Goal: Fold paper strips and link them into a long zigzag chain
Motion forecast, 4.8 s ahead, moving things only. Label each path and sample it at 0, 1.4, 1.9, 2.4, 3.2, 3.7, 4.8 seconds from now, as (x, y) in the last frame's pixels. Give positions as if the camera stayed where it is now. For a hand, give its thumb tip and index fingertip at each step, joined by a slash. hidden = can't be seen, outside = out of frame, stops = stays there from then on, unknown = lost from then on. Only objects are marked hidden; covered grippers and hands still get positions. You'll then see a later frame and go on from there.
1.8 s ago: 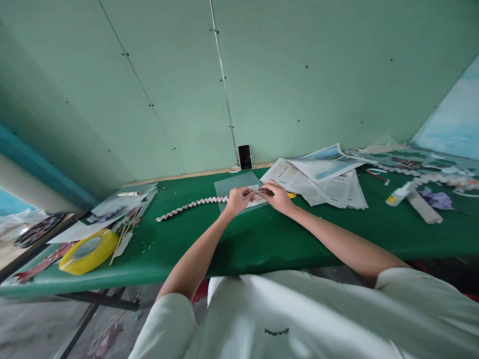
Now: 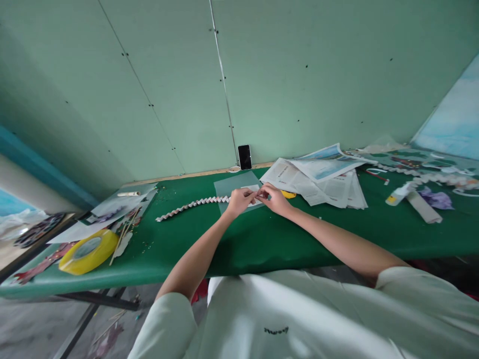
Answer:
small folded paper strip: (254, 194) (253, 191) (249, 188) stops
left hand: (257, 193)/(255, 200) (260, 198)/(258, 198) (257, 192)/(254, 193) (257, 191)/(254, 189) stops

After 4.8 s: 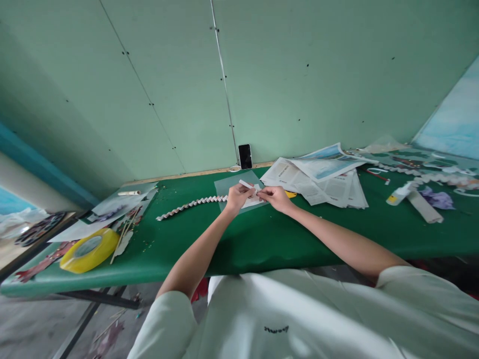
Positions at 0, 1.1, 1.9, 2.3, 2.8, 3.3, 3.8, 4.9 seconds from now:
small folded paper strip: (248, 185) (260, 198) (259, 194) (259, 195) (260, 191) (259, 191) (259, 191) (256, 196)
left hand: (257, 189)/(253, 187) (265, 202)/(264, 205) (261, 197)/(262, 202) (262, 197)/(262, 200) (262, 194)/(264, 197) (262, 194)/(263, 197) (262, 194)/(263, 197) (256, 197)/(261, 195)
right hand: (257, 193)/(260, 200) (259, 191)/(261, 197) (265, 196)/(253, 192) (264, 195)/(255, 193) (261, 190)/(260, 193) (259, 190)/(260, 194) (260, 190)/(259, 194) (256, 202)/(253, 199)

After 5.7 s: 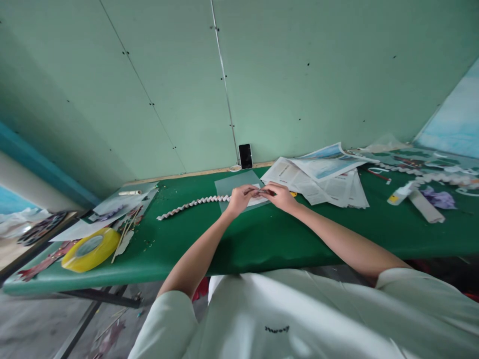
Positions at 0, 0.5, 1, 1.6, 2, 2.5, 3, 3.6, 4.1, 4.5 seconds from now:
zigzag paper chain: (192, 203) (192, 203) (192, 203) (198, 205) (207, 212) (208, 214) (210, 214) (212, 214) stops
left hand: (259, 190)/(259, 191) (253, 191)/(258, 194) (255, 194)/(258, 197) (236, 202)/(234, 199) (251, 200)/(250, 195) (259, 197)/(259, 198) unknown

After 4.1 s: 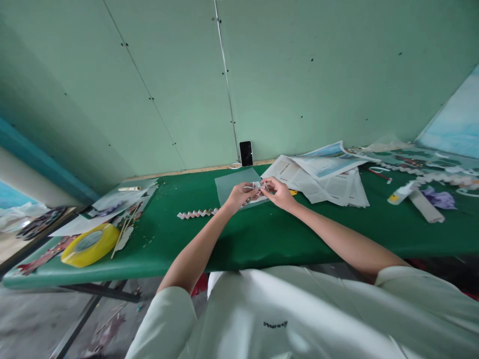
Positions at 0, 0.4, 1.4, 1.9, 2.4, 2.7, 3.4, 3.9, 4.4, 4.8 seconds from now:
zigzag paper chain: (214, 211) (214, 212) (215, 214) (214, 215) (214, 219) (213, 219) (212, 221) (210, 223) stops

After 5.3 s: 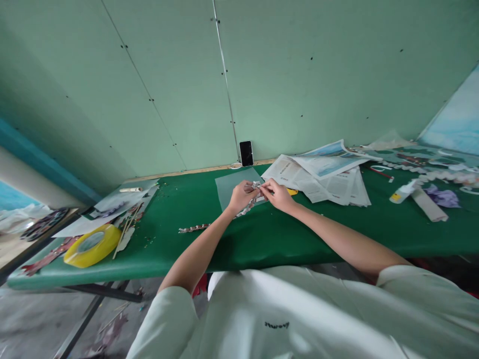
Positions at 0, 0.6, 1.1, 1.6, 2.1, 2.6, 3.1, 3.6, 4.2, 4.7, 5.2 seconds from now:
zigzag paper chain: (207, 226) (207, 228) (217, 220) (218, 218) (219, 216) (219, 214) (219, 217) (204, 232) (205, 231) (237, 226) (237, 225)
left hand: (261, 190)/(254, 188) (261, 190)/(257, 183) (259, 191)/(258, 190) (262, 195)/(264, 195) (261, 196)/(266, 194) (262, 199)/(267, 197) (264, 198)/(269, 196) (261, 193)/(265, 189) (261, 188)/(265, 185) (261, 184)/(259, 184) (261, 185)/(261, 183)

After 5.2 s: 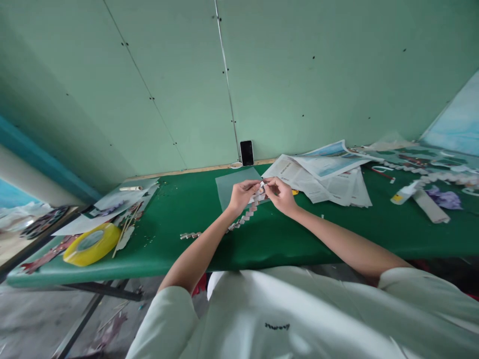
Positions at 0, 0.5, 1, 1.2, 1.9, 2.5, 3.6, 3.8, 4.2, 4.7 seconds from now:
right hand: (265, 188)/(268, 190) (264, 188)/(267, 191) (264, 186)/(263, 186) (263, 186)/(264, 189) (261, 191)/(266, 193) (263, 187)/(264, 188) (267, 184)/(267, 184) (267, 183)/(268, 183) (267, 184)/(267, 184) (266, 187)/(260, 180)

